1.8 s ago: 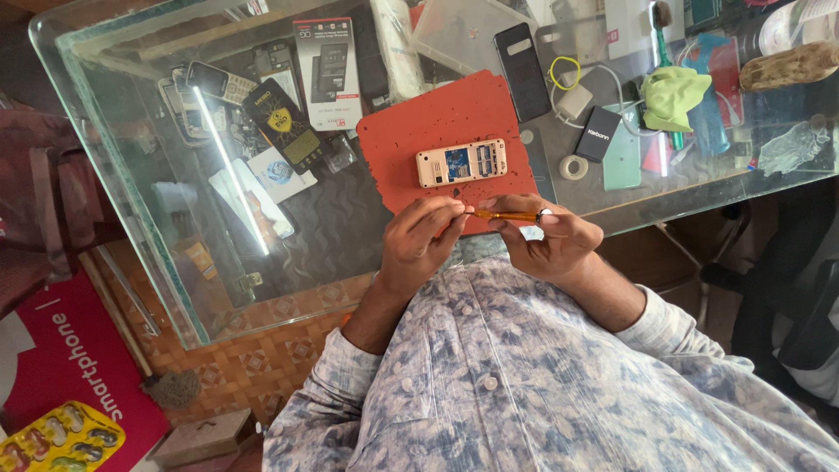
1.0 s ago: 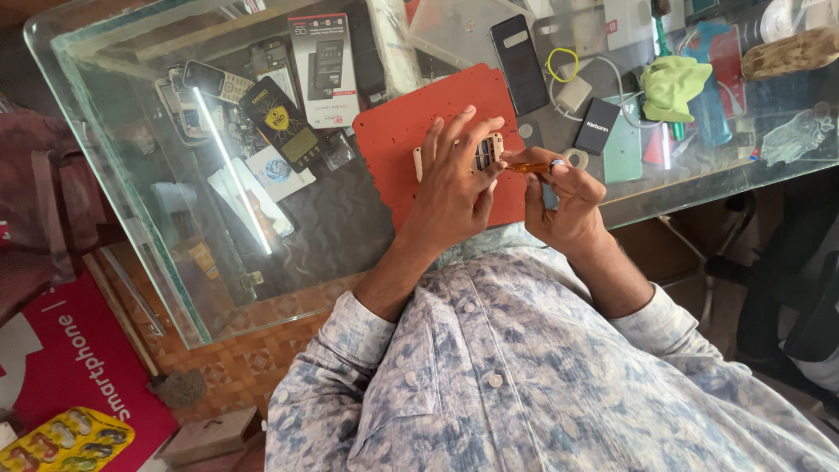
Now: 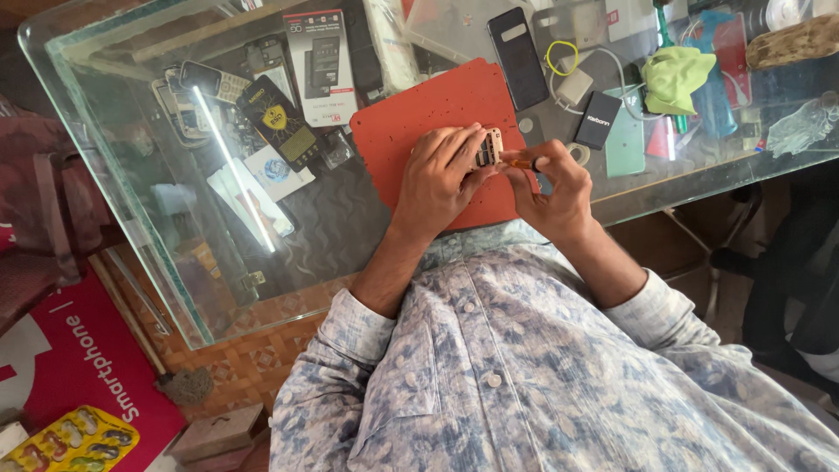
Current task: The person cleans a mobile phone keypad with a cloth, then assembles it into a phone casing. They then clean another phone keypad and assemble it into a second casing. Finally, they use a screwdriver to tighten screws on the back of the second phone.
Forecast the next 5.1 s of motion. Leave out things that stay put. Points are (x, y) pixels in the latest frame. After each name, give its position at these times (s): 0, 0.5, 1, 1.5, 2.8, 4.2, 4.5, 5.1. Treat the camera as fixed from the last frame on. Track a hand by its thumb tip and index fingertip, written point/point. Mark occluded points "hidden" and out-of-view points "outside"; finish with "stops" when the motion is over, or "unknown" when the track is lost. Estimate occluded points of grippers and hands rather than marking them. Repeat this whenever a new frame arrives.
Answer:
small orange screwdriver: (522, 163) (515, 158) (517, 159) (517, 158) (560, 63) (535, 131) (537, 147) (519, 156)
left hand: (495, 170)/(482, 131) (492, 168)/(484, 138) (495, 169)/(484, 141) (491, 166)/(483, 142) (473, 159)/(465, 133) (469, 158)/(458, 157) (472, 161)/(452, 156) (475, 168)/(448, 155)
right hand: (505, 164)/(540, 152) (506, 164)/(534, 149) (504, 169)/(534, 160) (499, 157)/(537, 159) (557, 73)/(557, 57) (528, 142)/(530, 134) (532, 155)/(579, 137) (517, 163)/(555, 157)

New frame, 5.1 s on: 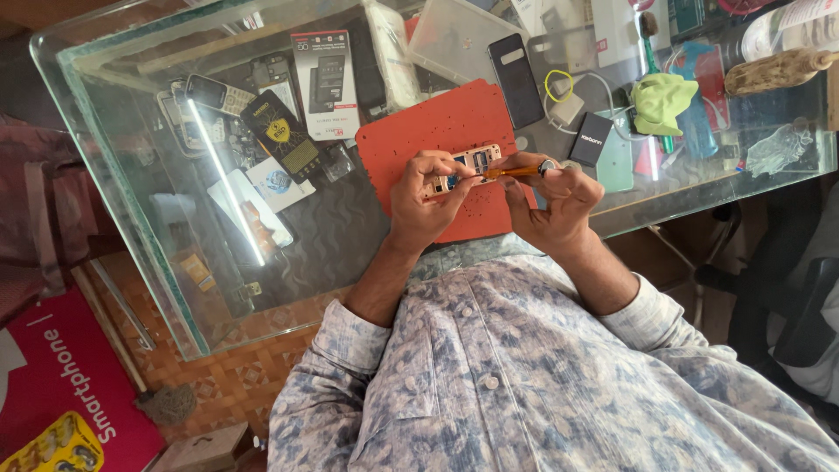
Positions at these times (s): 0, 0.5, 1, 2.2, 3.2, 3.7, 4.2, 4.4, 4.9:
small orange screwdriver: (514, 172) (517, 149) (507, 140) (497, 130) (513, 137) (499, 136) (504, 141) (504, 138) (561, 96)
left hand: (472, 182)/(445, 170) (476, 160)/(471, 129) (473, 163)/(474, 127) (497, 181)/(462, 141) (494, 177)/(469, 144) (494, 178)/(469, 142) (486, 174)/(470, 148) (492, 177)/(471, 144) (500, 185)/(482, 140)
right hand: (512, 179)/(548, 173) (515, 154)/(537, 147) (513, 146)/(533, 134) (495, 141)/(516, 126) (496, 139)/(528, 131) (503, 142)/(524, 134) (500, 141)/(523, 140) (501, 142)/(528, 136) (564, 101)/(569, 92)

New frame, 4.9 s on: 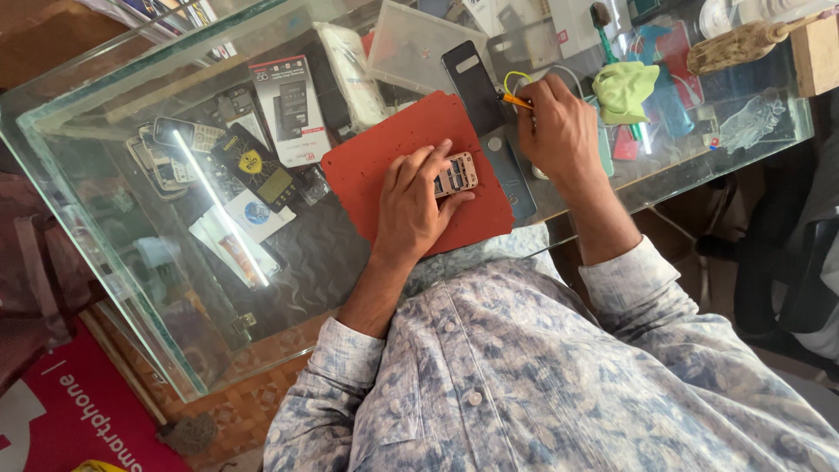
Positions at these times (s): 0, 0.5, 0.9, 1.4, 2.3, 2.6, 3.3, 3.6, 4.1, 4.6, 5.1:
small orange screwdriver: (519, 101) (547, 83) (514, 93) (521, 95) (455, 215) (441, 199) (470, 224) (467, 223) (463, 220) (422, 208) (424, 203)
left hand: (471, 195)/(445, 154) (469, 192)/(440, 161) (421, 192)/(405, 178) (415, 207)/(400, 196) (442, 234)/(434, 230) (423, 234)/(418, 230) (432, 242)/(421, 240) (431, 241)/(421, 240) (430, 241)/(419, 239) (416, 228)/(412, 206) (418, 220)/(405, 199)
right hand: (523, 105)/(526, 96) (548, 83)/(544, 64) (515, 98)/(510, 87) (516, 98)/(510, 85) (445, 227)/(456, 222) (455, 215)/(444, 210) (470, 228)/(504, 218) (470, 228)/(499, 211) (468, 226)/(486, 209) (434, 210)/(424, 207) (426, 207)/(428, 195)

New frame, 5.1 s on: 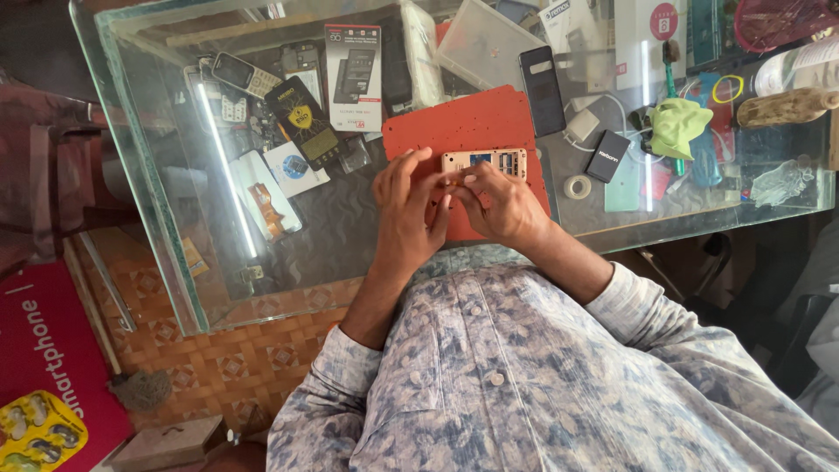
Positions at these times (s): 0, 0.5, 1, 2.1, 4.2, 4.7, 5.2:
rose-gold keypad phone with open back: (484, 165) (488, 165) (491, 165) (492, 162) (463, 168) (458, 164) (456, 165)
small orange screwdriver: (458, 184) (440, 191) (453, 182) hidden hidden hidden hidden
left hand: (447, 199)/(441, 174) (445, 187)/(434, 146) (450, 186)/(437, 147) (449, 184)/(441, 145) (428, 183)/(400, 144) (421, 175)/(401, 141) (417, 170)/(407, 144)
right hand: (457, 189)/(464, 176) (449, 201)/(448, 193) (449, 207)/(448, 199) (452, 201)/(451, 200) unknown

